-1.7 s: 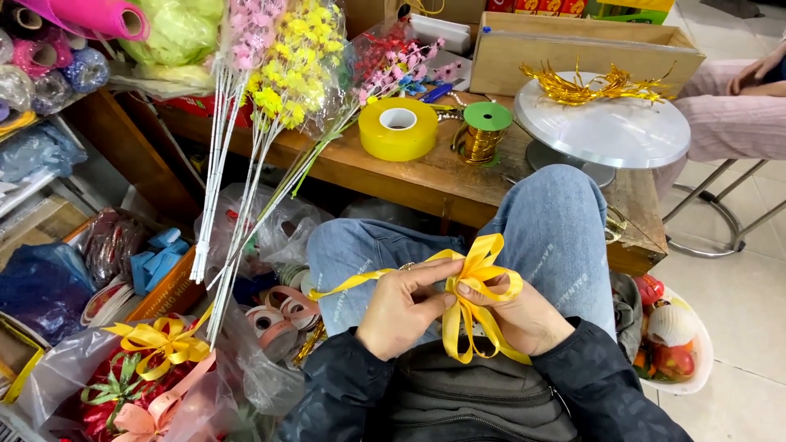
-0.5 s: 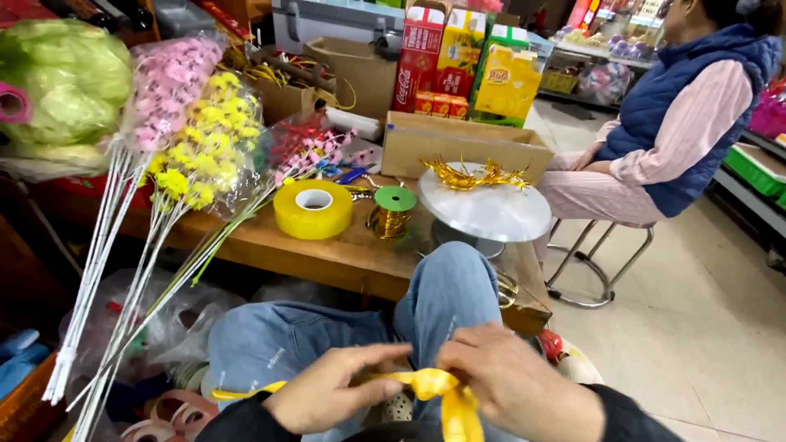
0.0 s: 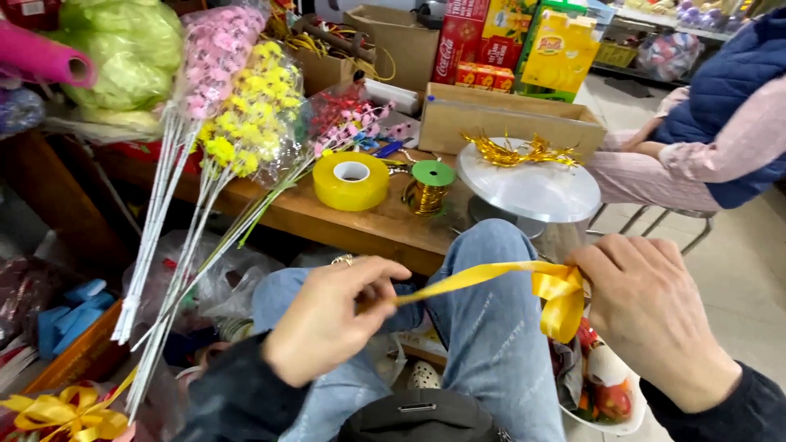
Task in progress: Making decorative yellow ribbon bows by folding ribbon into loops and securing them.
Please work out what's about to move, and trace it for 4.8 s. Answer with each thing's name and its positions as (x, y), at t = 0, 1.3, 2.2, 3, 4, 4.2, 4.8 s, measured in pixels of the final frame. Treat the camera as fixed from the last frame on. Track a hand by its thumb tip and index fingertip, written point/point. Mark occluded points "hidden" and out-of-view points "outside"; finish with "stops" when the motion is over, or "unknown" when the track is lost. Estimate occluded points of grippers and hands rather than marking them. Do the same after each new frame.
yellow ribbon bow: (560, 292) (602, 266) (670, 241) (496, 335) (489, 316) (473, 317) (449, 320)
left hand: (387, 306)/(404, 274) (461, 338)/(477, 306) (283, 186)/(294, 195) (431, 291)/(453, 312) (391, 288)/(410, 273) (403, 309)/(415, 287) (410, 331)/(419, 290)
right hand: (584, 280)/(575, 267) (629, 221)/(614, 232) (683, 217)/(665, 211) (485, 340)/(479, 344) (473, 317)/(460, 300) (458, 313)/(444, 296) (435, 319)/(423, 304)

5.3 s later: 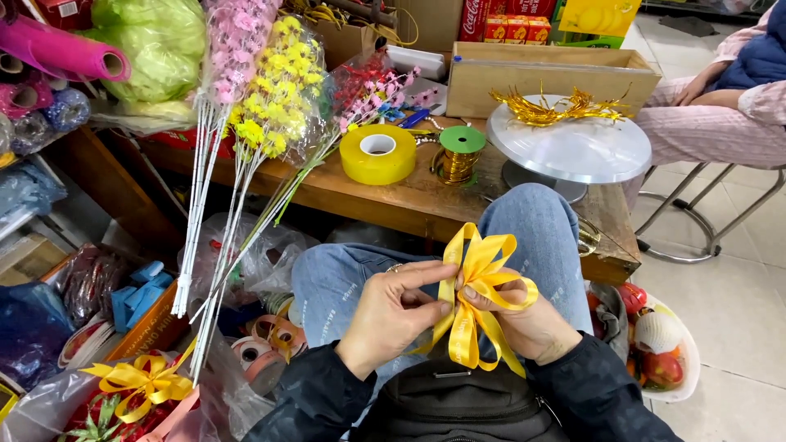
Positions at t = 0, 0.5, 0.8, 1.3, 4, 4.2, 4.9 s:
yellow ribbon bow: (473, 292) (468, 295) (468, 295) (470, 295) (527, 310) (527, 315) (497, 297)
left hand: (450, 309)/(456, 269) (448, 303)/(457, 269) (451, 304)/(460, 270) (439, 303)/(459, 270) (399, 258)/(391, 266) (414, 269)/(411, 256) (400, 273)/(393, 255)
right hand: (465, 293)/(458, 279) (460, 292)/(453, 276) (460, 294)/(452, 284) (460, 288)/(455, 280) (523, 322)/(513, 296) (518, 308)/(506, 298) (483, 298)/(482, 287)

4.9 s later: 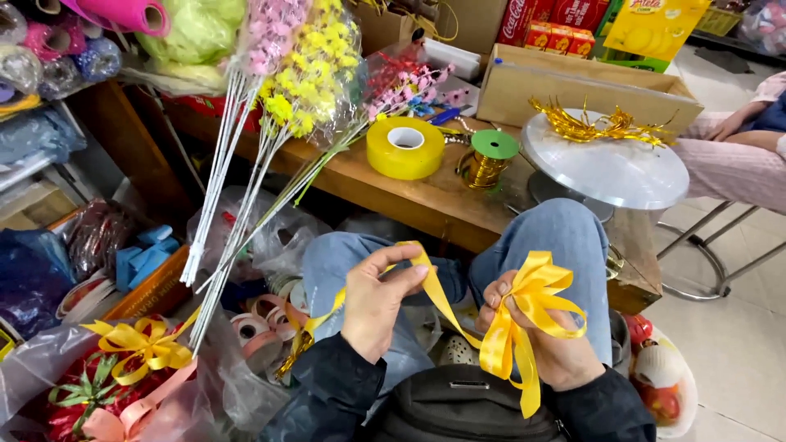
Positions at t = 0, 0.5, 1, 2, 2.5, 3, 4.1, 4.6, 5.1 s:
yellow ribbon bow: (522, 307) (520, 307) (516, 308) (489, 320) (481, 324) (480, 323) (481, 322) stops
left hand: (424, 269)/(419, 250) (389, 253)/(373, 237) (415, 259)/(406, 238) (420, 306)/(422, 282) (446, 322)/(447, 292) (455, 327)/(456, 292) (456, 326)/(458, 289) stops
right hand: (509, 306)/(508, 295) (514, 305)/(511, 295) (506, 303)/(502, 291) (470, 317)/(466, 300) (469, 322)/(459, 309) (468, 321)/(461, 309) (473, 317)/(462, 305) (464, 318)/(459, 307) (462, 313)/(458, 299)

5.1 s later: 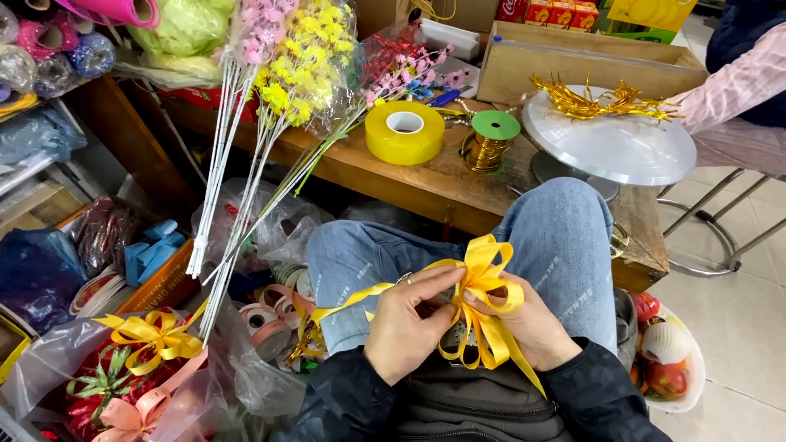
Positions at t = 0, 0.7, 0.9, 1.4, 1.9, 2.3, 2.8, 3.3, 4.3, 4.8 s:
yellow ribbon bow: (480, 298) (481, 306) (482, 307) (537, 264) (561, 261) (649, 329) (737, 285) outside (535, 294) (530, 295)
left hand: (454, 307)/(464, 271) (464, 312)/(473, 272) (463, 313)/(478, 274) (517, 377)/(566, 358) (556, 436)/(604, 413) (564, 279)/(591, 302) (514, 284)/(520, 274) (689, 62)/(756, 8) (509, 307)/(520, 272) (502, 309)/(518, 269)
right hand: (465, 295)/(460, 282) (470, 299)/(463, 291) (470, 300)/(461, 291) (510, 280)/(503, 260) (551, 264)/(544, 245) (647, 335)/(623, 333) (756, 279)/(718, 249) (762, 234)/(728, 214) (521, 298)/(515, 278) (516, 295)/(511, 280)

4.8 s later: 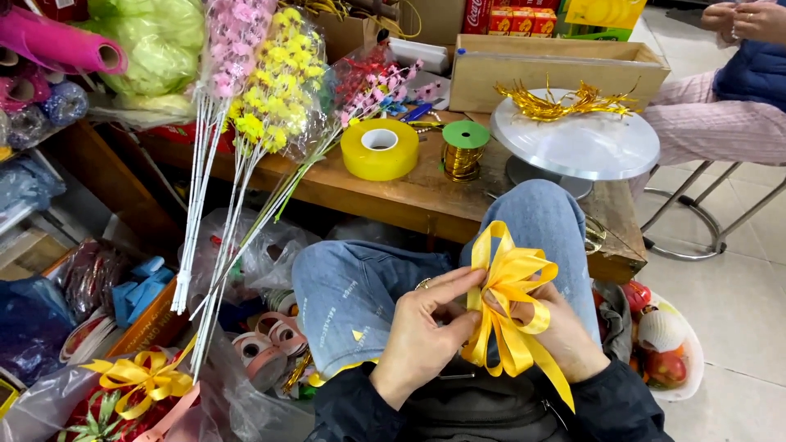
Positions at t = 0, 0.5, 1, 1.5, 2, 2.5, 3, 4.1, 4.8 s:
yellow ribbon bow: (504, 300) (500, 291) (499, 299) (503, 307) (533, 287) (586, 290) (556, 289) (581, 279) (487, 310)
left hand: (476, 317)/(487, 276) (472, 299)/(480, 272) (469, 301)/(481, 271) (472, 310)/(488, 277) (441, 297)/(446, 271) (415, 300)/(443, 314) (410, 220)/(426, 214) (453, 248)/(443, 235) (449, 311)/(447, 279)
right hand: (491, 301)/(487, 286) (489, 297)/(483, 281) (488, 297)/(480, 281) (488, 301)/(479, 291) (516, 271)/(515, 264) (601, 306)/(577, 275) (554, 285)/(555, 268) (566, 282)/(576, 262) (461, 304)/(459, 292)

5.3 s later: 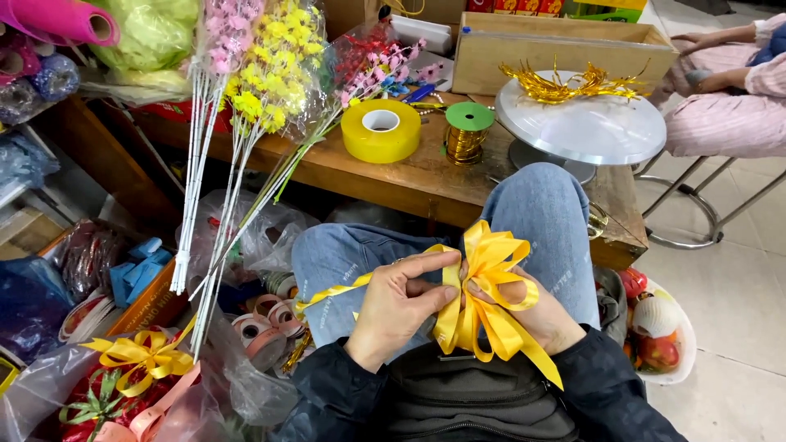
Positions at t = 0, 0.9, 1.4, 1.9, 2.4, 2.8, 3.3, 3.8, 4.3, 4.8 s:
yellow ribbon bow: (481, 291) (479, 288) (479, 292) (484, 296) (478, 262) (467, 267) (460, 271) (356, 262) (343, 262) (319, 256)
bundle of gold twist ties: (567, 87) (567, 87) (567, 87) (567, 87) (567, 87) (567, 87) (567, 87) (567, 87) (554, 84) (530, 75)
left hand: (456, 294)/(454, 255) (450, 292)/(458, 261) (449, 301)/(465, 260) (449, 299)/(472, 260) (455, 267)/(449, 244) (463, 275)/(446, 252) (449, 274)/(446, 261) (355, 262)/(351, 258) (340, 259)/(335, 259) (318, 265)/(312, 261)
right hand: (462, 286)/(460, 267) (468, 287)/(458, 272) (465, 289)/(459, 279) (470, 287)/(465, 278) (462, 265)/(458, 236) (452, 267)/(444, 239) (445, 267)/(437, 246) (435, 224)/(428, 212) (591, 107)/(579, 90) (549, 99)/(549, 93)

